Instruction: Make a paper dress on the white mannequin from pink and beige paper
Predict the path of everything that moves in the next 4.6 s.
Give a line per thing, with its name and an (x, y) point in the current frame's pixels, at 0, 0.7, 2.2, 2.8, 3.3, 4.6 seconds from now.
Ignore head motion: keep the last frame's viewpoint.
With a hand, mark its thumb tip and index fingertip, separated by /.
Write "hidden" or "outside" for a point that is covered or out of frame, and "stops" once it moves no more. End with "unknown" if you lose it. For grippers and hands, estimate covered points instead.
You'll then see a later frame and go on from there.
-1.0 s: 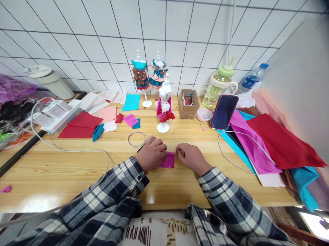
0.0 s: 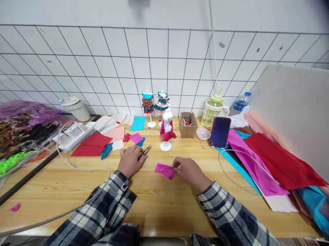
small magenta paper piece: (165, 171) (169, 162) (171, 164) (171, 163) (172, 165) (166, 179)
left hand: (147, 154)/(142, 153) (167, 168)/(166, 167) (171, 169)/(170, 170) (171, 169)/(170, 168) (170, 167)/(169, 168) (170, 172)/(169, 174)

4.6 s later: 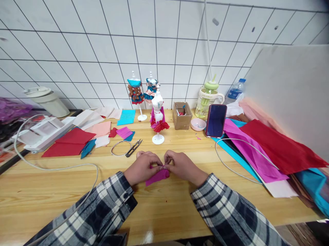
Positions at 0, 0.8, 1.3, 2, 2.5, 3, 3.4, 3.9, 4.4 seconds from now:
right hand: (165, 168)/(164, 164) (187, 151)/(185, 152) (168, 160)/(166, 162) (168, 163)/(165, 166) (166, 164)/(163, 164) (164, 166)/(162, 162) (166, 165)/(164, 162) (171, 164)/(167, 163) (171, 165)/(168, 166)

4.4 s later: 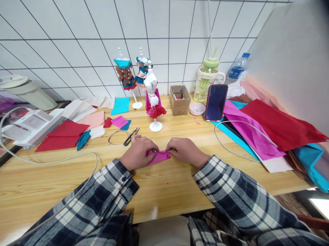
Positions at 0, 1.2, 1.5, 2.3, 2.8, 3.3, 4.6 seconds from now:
small magenta paper piece: (159, 156) (158, 151) (157, 148) (161, 148) (160, 149) (163, 150) (162, 154)
left hand: (155, 153)/(158, 153) (161, 150)/(160, 151) (159, 147)/(158, 147) (160, 151)/(159, 153) (160, 151)/(156, 151) (156, 150)/(155, 151) (159, 153)/(159, 155)

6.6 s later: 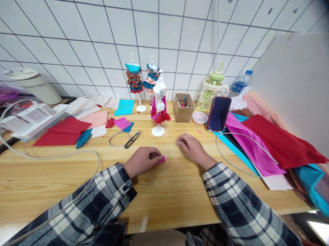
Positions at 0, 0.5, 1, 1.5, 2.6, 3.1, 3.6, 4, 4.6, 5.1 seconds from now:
small magenta paper piece: (162, 159) (163, 159) (156, 164) (155, 163) (160, 163) (165, 160) stops
right hand: (178, 143)/(177, 144) (167, 156)/(164, 157) (167, 156)/(166, 157) (167, 156)/(165, 157) (170, 156)/(166, 155) (170, 158)/(167, 158) (171, 158)/(168, 158) (172, 159)/(169, 161) stops

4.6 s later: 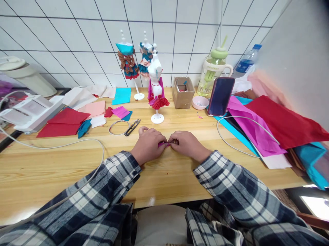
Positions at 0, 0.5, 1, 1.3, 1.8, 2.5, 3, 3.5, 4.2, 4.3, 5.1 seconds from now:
small magenta paper piece: (164, 143) (166, 144) (167, 145) (165, 142) (163, 138) (160, 137) (160, 137) (162, 143) (157, 150) (156, 148) (162, 147)
thin white tape roll: (119, 128) (119, 128) (119, 128) (119, 128) (119, 128) (119, 128) (119, 128) (119, 128) (119, 128) (120, 128) (158, 127)
left hand: (167, 144)/(165, 145) (165, 143)/(165, 146) (163, 144)/(164, 148) (166, 152)/(164, 150) (159, 140)/(161, 131) (166, 134)/(166, 129) (161, 141)/(162, 141) (166, 145)/(166, 145) (120, 134)/(122, 128) (119, 134)/(118, 132) (161, 139)/(164, 138)
right hand: (172, 143)/(169, 144) (171, 143)/(170, 144) (170, 145)/(171, 147) (170, 148)/(173, 150) (171, 144)/(165, 129) (164, 135)/(164, 131) (163, 139)/(163, 136) (168, 141)/(168, 144) (167, 138)/(166, 141) (167, 136)/(165, 136) (170, 131)/(172, 122)

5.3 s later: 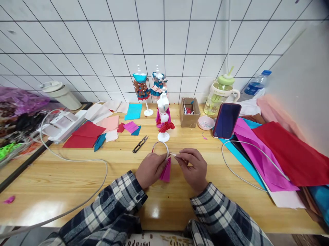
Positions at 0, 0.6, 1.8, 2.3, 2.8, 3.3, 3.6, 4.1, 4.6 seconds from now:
small magenta paper piece: (166, 171) (164, 174) (166, 176) (151, 164) (151, 163) (152, 158) (156, 169) stops
black thread snips: (140, 144) (140, 144) (140, 144) (140, 144) (140, 144) (140, 144) (140, 144) (149, 141) (158, 138)
thin white tape roll: (160, 151) (162, 152) (164, 156) (161, 155) (162, 155) (165, 159) (151, 147) (134, 140) (140, 143)
left hand: (166, 163)/(170, 159) (165, 160)/(166, 144) (167, 165)/(165, 145) (165, 167)/(166, 147) (167, 165)/(169, 148) (166, 164)/(170, 165) (148, 150)/(151, 155) (135, 147)/(142, 142) (141, 150)/(146, 142)
right hand: (178, 157)/(176, 157) (168, 164)/(162, 162) (169, 162)/(167, 159) (168, 164)/(166, 163) (173, 163)/(169, 163) (176, 159)/(172, 158) (176, 149)/(174, 146) (138, 147)/(142, 145) (158, 138)/(155, 136)

